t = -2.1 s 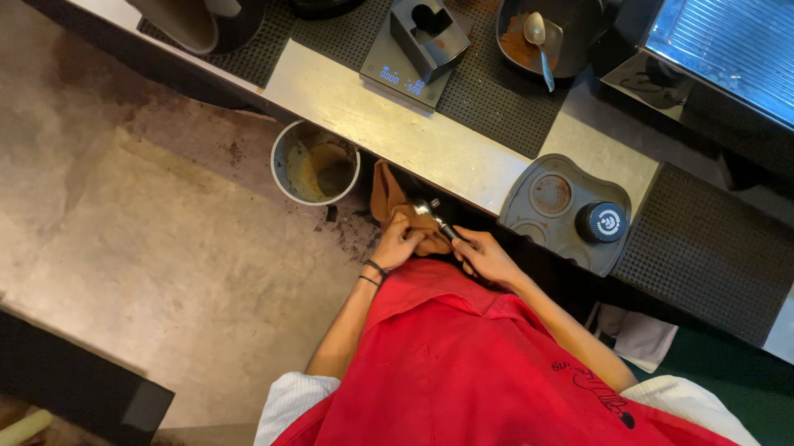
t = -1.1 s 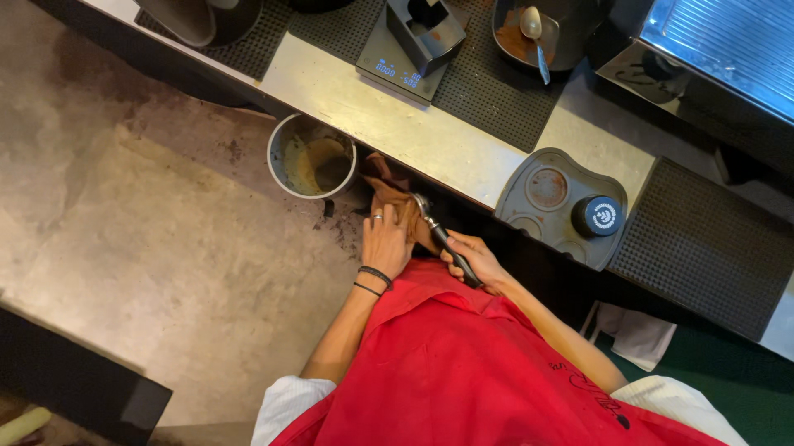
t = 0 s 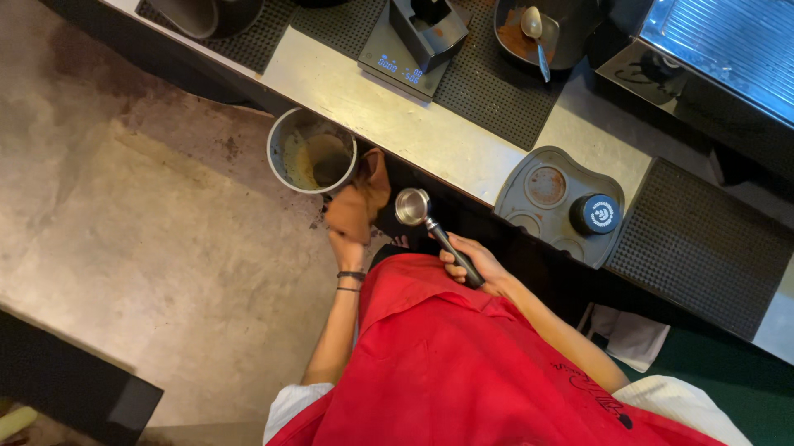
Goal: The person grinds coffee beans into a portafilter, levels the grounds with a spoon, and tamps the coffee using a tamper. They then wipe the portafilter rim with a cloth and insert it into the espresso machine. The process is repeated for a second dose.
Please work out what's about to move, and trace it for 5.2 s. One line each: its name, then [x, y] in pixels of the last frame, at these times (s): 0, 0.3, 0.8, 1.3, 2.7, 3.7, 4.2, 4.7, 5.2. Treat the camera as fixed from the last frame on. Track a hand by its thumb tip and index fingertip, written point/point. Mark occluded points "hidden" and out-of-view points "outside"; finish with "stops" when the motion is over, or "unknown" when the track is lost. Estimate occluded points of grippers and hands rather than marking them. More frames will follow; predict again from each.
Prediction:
brown cloth: [359, 202] [399, 201] [393, 211] [375, 209] [381, 171] [381, 171] [381, 171] hidden hidden
spouted portafilter with black handle: [435, 230] [435, 232] [430, 230] [440, 226] [555, 187] [773, 15] [782, 21] stops
left hand: [359, 226]/[360, 219] [404, 238]/[407, 204] [389, 231]/[398, 231] [402, 242]/[384, 224] [434, 208]/[431, 213] [617, 166]/[611, 150] [540, 97]/[537, 77] [402, 69]/[395, 54] [377, 66]/[362, 42]
right hand: [449, 239]/[434, 232] [446, 239]/[433, 231] [442, 248]/[432, 230] [455, 237]/[434, 223] [571, 233]/[566, 192] [754, 62]/[786, 29] [634, 30]/outside [477, 88]/[475, 97] [477, 96]/[486, 122]

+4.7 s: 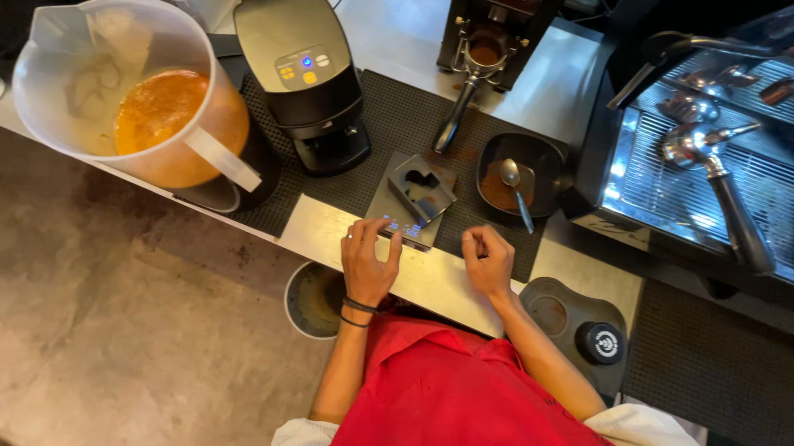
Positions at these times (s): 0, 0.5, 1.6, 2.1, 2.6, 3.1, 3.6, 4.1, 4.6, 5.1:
coffee-filled portafilter with black handle: [470, 87] [470, 87] [470, 87] [470, 87] [470, 87] [469, 86] [469, 88] [474, 102] [471, 162] [449, 203]
metal dosing ring: [485, 50] [485, 50] [485, 50] [485, 50] [485, 50] [485, 51] [486, 52] [478, 66] [464, 119] [428, 167]
left hand: [399, 233]/[391, 222] [377, 227]/[362, 206] [372, 223]/[361, 206] [390, 206]/[387, 196] [416, 187]/[415, 182] [415, 188]/[415, 185] [414, 188]/[415, 186] [413, 187]/[414, 185] [400, 200]/[402, 198] [386, 221]/[387, 218]
right hand: [466, 233]/[466, 240] [467, 233]/[479, 255] [468, 231]/[475, 254] [465, 212]/[466, 222] [448, 119]/[482, 95] [442, 96]/[465, 107] [451, 100]/[449, 107] [465, 121]/[458, 124] [474, 190]/[469, 174] [459, 227]/[458, 210]

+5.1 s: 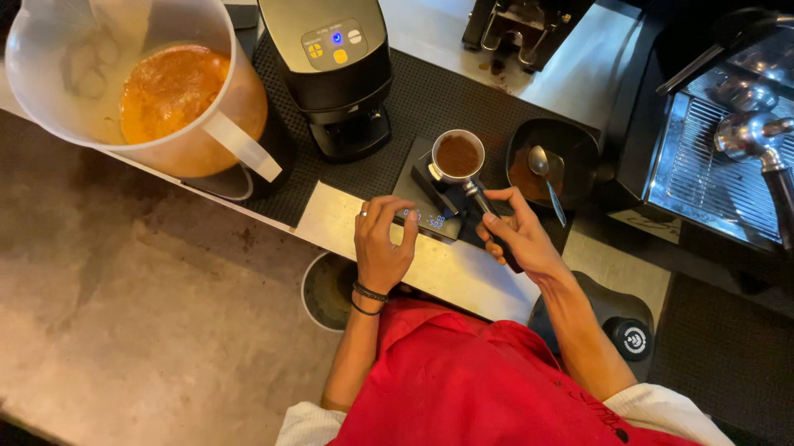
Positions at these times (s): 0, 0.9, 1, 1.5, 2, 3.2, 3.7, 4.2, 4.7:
coffee-filled portafilter with black handle: [476, 192] [469, 201] [469, 201] [471, 201] [510, 210] [538, 373] [546, 387] [540, 375] [539, 376]
metal dosing ring: [458, 155] [453, 165] [453, 165] [454, 165] [506, 165] [551, 344] [583, 376] [582, 365] [588, 314]
left hand: [412, 213]/[413, 209] [418, 222]/[419, 218] [419, 223]/[419, 219] [427, 236]/[427, 231] [477, 256]/[478, 253] [539, 374]/[540, 396] [541, 387]/[547, 412] [539, 375]/[541, 397] [534, 380]/[540, 397]
right hand: [487, 218]/[486, 199] [506, 211]/[504, 199] [508, 213]/[504, 201] [493, 215]/[474, 220] [514, 239]/[500, 236] [587, 400]/[609, 393] [559, 391]/[593, 350] [563, 384]/[590, 342] [606, 347]/[634, 314]

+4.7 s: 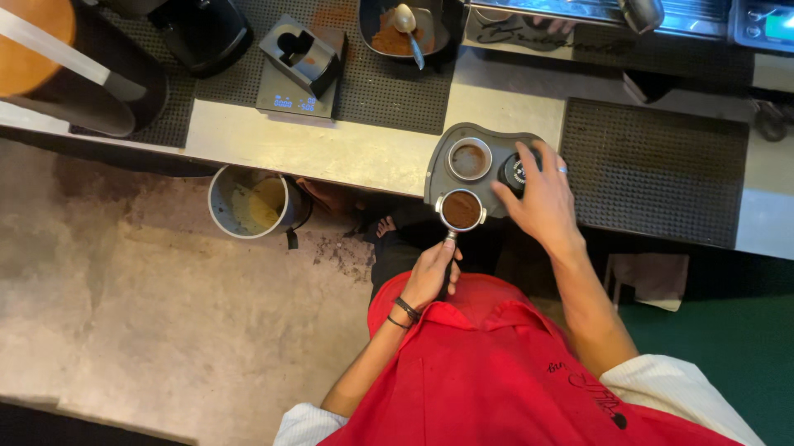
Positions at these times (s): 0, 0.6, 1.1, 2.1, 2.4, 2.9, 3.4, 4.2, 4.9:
coffee-filled portafilter with black handle: [452, 239] [451, 239] [452, 236] [453, 237] [452, 238] [465, 240] [478, 239] [244, 77] [210, 34]
round black coffee leveler with white logo: [520, 171] [470, 207] [469, 206] [464, 205] [465, 206] [531, 164] stops
left hand: [450, 244]/[461, 261] [452, 243]/[461, 261] [452, 242]/[462, 259] [451, 241]/[462, 260] [452, 241]/[462, 259] [466, 238]/[482, 253] [486, 252]/[490, 246] [277, 156]/[296, 147] [229, 132]/[244, 124]
right hand: [497, 188]/[519, 148] [461, 227]/[465, 178] [457, 229]/[458, 182] [447, 193]/[495, 195] [459, 227]/[446, 188] [515, 187]/[526, 151] [483, 262]/[470, 263] [259, 102]/[251, 103] [189, 46]/[194, 49]

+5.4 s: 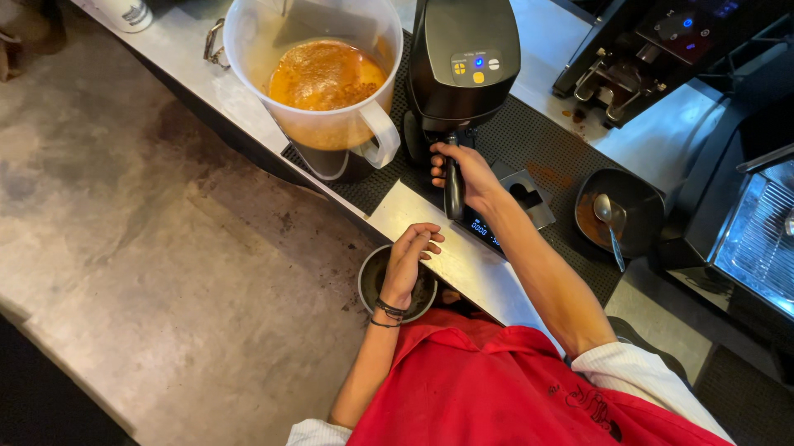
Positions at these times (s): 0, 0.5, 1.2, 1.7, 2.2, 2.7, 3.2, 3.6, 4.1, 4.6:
coffee-filled portafilter with black handle: [452, 151] [466, 202] [599, 335] [766, 419] outside outside outside outside outside outside
left hand: [426, 234]/[438, 230] [429, 209]/[430, 202] [675, 350]/[656, 319] [761, 386]/[758, 387] [788, 394]/[767, 414] outside outside outside outside outside
right hand: [435, 145]/[431, 148] [456, 222]/[454, 224] [592, 362]/[585, 357] [748, 438]/[727, 411] outside outside outside outside outside outside

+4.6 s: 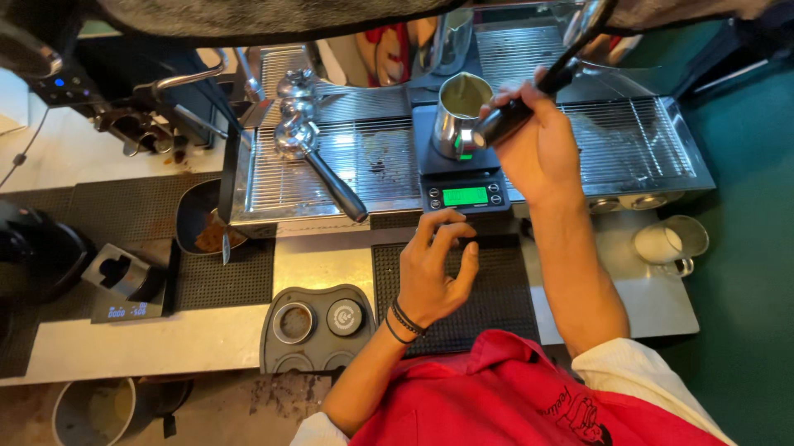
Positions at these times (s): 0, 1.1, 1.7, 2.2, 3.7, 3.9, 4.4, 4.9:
coffee-filled portafilter with black handle: [546, 87] [652, 124] [652, 124] [652, 124] [652, 124] [652, 124] hidden hidden
black scale with green display: [458, 164] [458, 164] [458, 164] [458, 164] [532, 157] stops
small steel pitcher: [463, 118] [463, 118] [463, 118] [463, 118] [544, 115] [545, 116] stops
left hand: [471, 243]/[470, 234] [491, 238]/[494, 226] [543, 235]/[542, 228] [638, 218]/[639, 189] [515, 215]/[504, 188] [519, 217]/[504, 189] [394, 235]/[393, 228] [309, 332]/[311, 290]
right hand: [522, 86]/[534, 74] [684, 114]/[782, 79] [716, 86]/outside outside [543, 213]/[565, 186] [544, 214]/[566, 186] [410, 224]/[412, 198] [339, 194]/[325, 164]

